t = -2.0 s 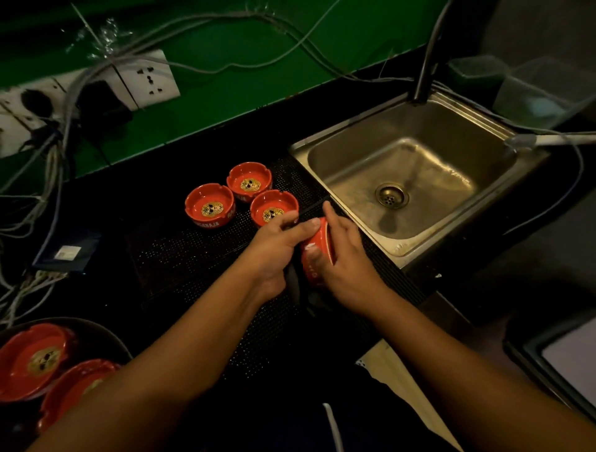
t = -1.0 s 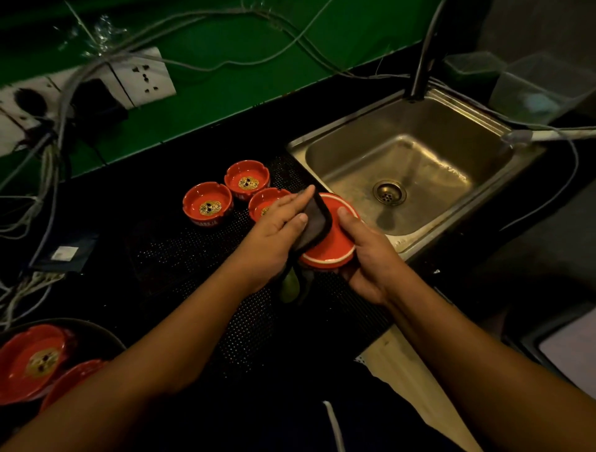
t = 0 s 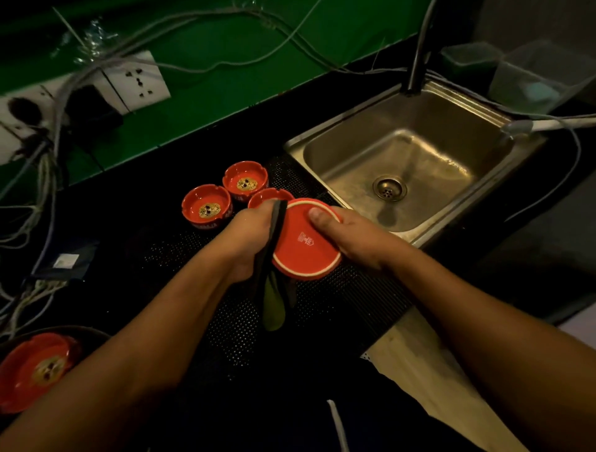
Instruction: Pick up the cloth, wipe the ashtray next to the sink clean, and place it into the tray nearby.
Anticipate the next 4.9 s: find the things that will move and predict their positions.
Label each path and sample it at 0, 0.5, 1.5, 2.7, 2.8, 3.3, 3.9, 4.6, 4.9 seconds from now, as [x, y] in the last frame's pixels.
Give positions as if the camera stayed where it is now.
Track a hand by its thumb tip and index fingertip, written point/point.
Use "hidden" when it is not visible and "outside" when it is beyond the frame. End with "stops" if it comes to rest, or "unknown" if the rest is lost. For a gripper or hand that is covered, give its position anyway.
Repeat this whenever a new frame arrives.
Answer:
red ceramic ashtray: [306, 240] [307, 272] [308, 274] [278, 246] [273, 245] [275, 251] [297, 229] [276, 236] [285, 225]
gray and green cloth: [273, 275] [271, 299] [280, 253] [316, 215] [316, 201] [297, 222] [289, 256] [300, 257] [306, 254]
left hand: [286, 196]/[301, 217] [301, 217]/[311, 239] [276, 200]/[291, 215] [247, 213]/[269, 226] [246, 216]/[267, 227] [267, 219]/[297, 220] [260, 224]/[284, 230] [270, 205]/[286, 218] [269, 211]/[285, 212]
right hand: [310, 211]/[299, 226] [292, 242]/[299, 245] [308, 234]/[296, 257] [322, 157]/[328, 168] [337, 128]/[339, 137] [289, 253]/[275, 220] [271, 307]/[269, 256] [301, 190]/[289, 216] [321, 194]/[296, 212]

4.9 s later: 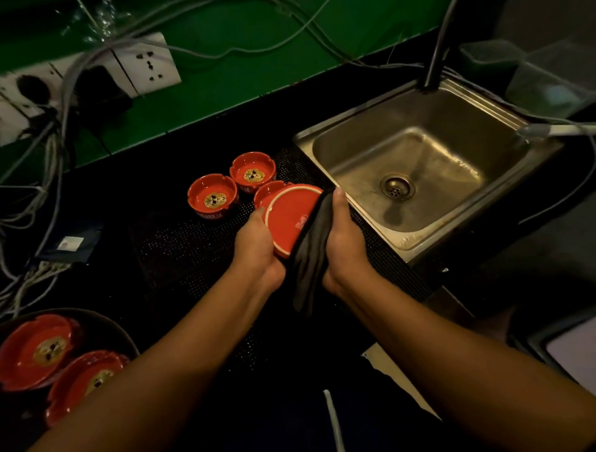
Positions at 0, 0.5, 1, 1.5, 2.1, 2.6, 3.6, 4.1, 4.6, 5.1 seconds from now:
red ceramic ashtray: [292, 219] [260, 257] [300, 199] [325, 227] [308, 218] [293, 211] [327, 190] [315, 191] [244, 221] [79, 394]
gray and green cloth: [312, 250] [297, 275] [302, 249] [294, 255] [298, 252] [292, 257] [303, 200] [300, 207] [223, 266] outside
left hand: [278, 204]/[293, 206] [292, 209]/[297, 226] [289, 221]/[282, 209] [298, 216]/[303, 210] [290, 186]/[310, 184] [267, 186]/[289, 204] [370, 222]/[341, 194] [358, 215]/[336, 187] [186, 253]/[213, 257] outside
right hand: [331, 189]/[304, 206] [295, 199]/[292, 224] [320, 199]/[293, 220] [313, 202]/[279, 229] [307, 201]/[282, 213] [299, 188]/[294, 212] [336, 189]/[329, 200] [330, 186]/[323, 200] [257, 200]/[249, 212] [63, 358]/[56, 366]

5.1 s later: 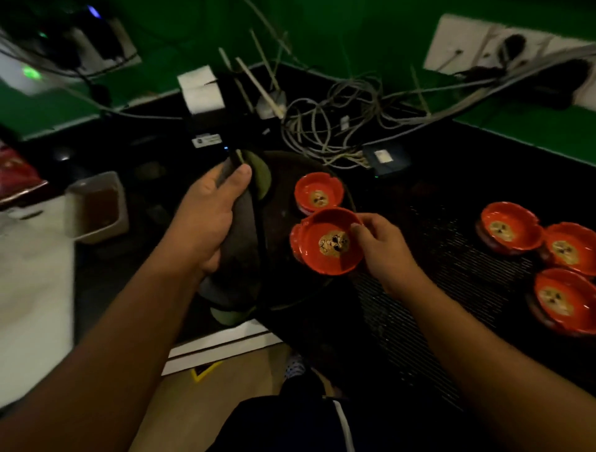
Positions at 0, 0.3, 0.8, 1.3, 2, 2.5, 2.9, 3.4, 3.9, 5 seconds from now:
red ceramic ashtray: [330, 241] [274, 244] [273, 253] [275, 266] stops
red ceramic ashtray: [564, 301] [564, 301] [564, 301] [564, 301] [564, 301] [564, 301] [551, 299] outside outside [577, 341]
gray and green cloth: [239, 238] [219, 231] [243, 275] [222, 236] [448, 263] outside outside outside outside outside
left hand: [248, 168]/[263, 161] [194, 176]/[205, 173] [240, 285]/[240, 252] [225, 235]/[220, 221] [443, 250]/[445, 238] outside [536, 285]/[518, 267] [594, 320]/outside outside outside
right hand: [351, 220]/[345, 219] [281, 219]/[282, 210] [278, 225]/[279, 224] [273, 242]/[271, 235] [500, 259]/[477, 248] outside outside outside outside outside

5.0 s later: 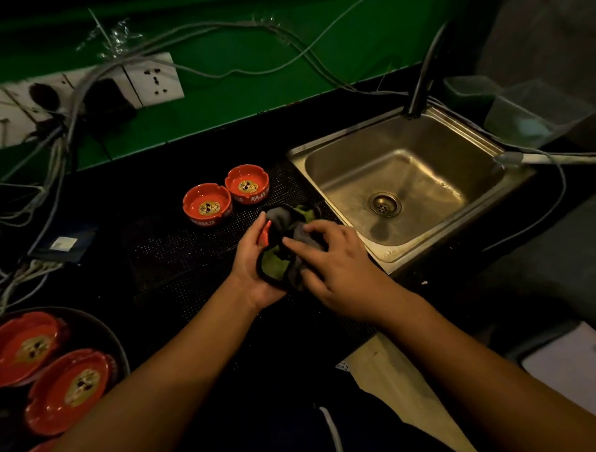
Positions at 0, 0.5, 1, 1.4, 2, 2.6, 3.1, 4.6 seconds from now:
red ceramic ashtray: [270, 241] [273, 258] [282, 255] [272, 250] [268, 254] [268, 259] [272, 256] [289, 289]
gray and green cloth: [292, 247] [284, 235] [289, 248] [275, 262] [275, 246] [271, 244] [274, 288] [292, 250]
left hand: [267, 214]/[307, 223] [264, 217]/[303, 224] [271, 216]/[308, 233] [261, 220]/[299, 233] [264, 217]/[300, 230] [259, 219]/[296, 237] [266, 226]/[294, 247] [268, 234]/[293, 239]
right hand: [300, 269]/[283, 234] [297, 281]/[270, 259] [279, 254]/[299, 256] [274, 267]/[267, 238] [276, 246]/[271, 232] [276, 275]/[258, 251] [269, 247]/[261, 262] [305, 241]/[289, 254]

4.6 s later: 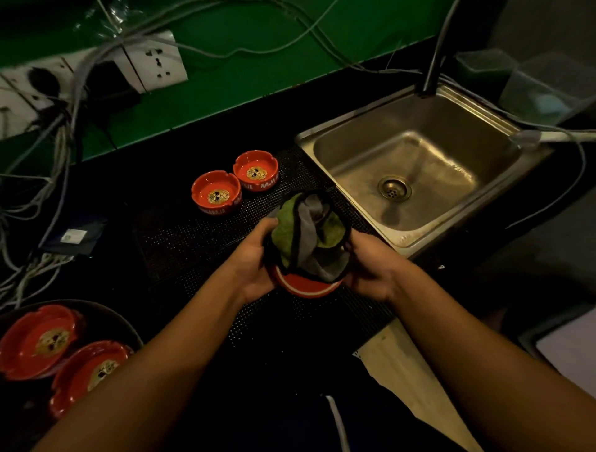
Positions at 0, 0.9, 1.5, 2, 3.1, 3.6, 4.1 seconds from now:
red ceramic ashtray: [307, 277] [338, 236] [333, 247] [333, 257] [319, 242] [315, 235] [317, 231]
gray and green cloth: [309, 237] [328, 231] [323, 226] [294, 246] [290, 247] stops
left hand: [285, 221]/[309, 225] [325, 209]/[329, 190] [323, 192]/[331, 172] [316, 199]/[332, 215] [294, 204]/[302, 217] [292, 197]/[307, 215] [297, 197]/[313, 217]
right hand: [324, 228]/[306, 241] [349, 200]/[328, 213] [338, 206]/[317, 218] [333, 206]/[316, 229] [337, 203]/[320, 228] [329, 191]/[314, 225] [330, 204]/[316, 227]

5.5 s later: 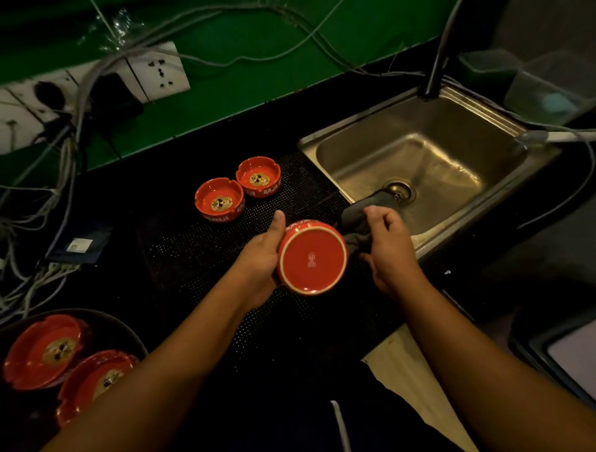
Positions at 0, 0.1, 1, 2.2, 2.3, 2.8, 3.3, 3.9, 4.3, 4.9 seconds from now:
red ceramic ashtray: [312, 257] [309, 264] [307, 259] [287, 254] [290, 257] [288, 254] [300, 244] [325, 231] [337, 219] [331, 231]
gray and green cloth: [363, 220] [361, 218] [325, 214] [292, 250] [302, 257] [310, 268] [312, 233] [351, 266] [389, 228] [335, 194]
left hand: [284, 212]/[310, 241] [282, 211]/[298, 253] [271, 226]/[299, 236] [276, 219]/[318, 235] [281, 221]/[320, 240] [289, 213]/[323, 228] [287, 204]/[329, 224] [307, 187]/[346, 216] [301, 192]/[333, 202] [311, 198]/[330, 196]
right hand: [365, 204]/[359, 207] [367, 206]/[383, 172] [337, 211]/[318, 225] [296, 260]/[292, 231] [299, 263]/[308, 254] [296, 231]/[284, 219] [307, 251]/[284, 224] [326, 228]/[318, 222] [382, 173]/[369, 189] [329, 201]/[321, 192]

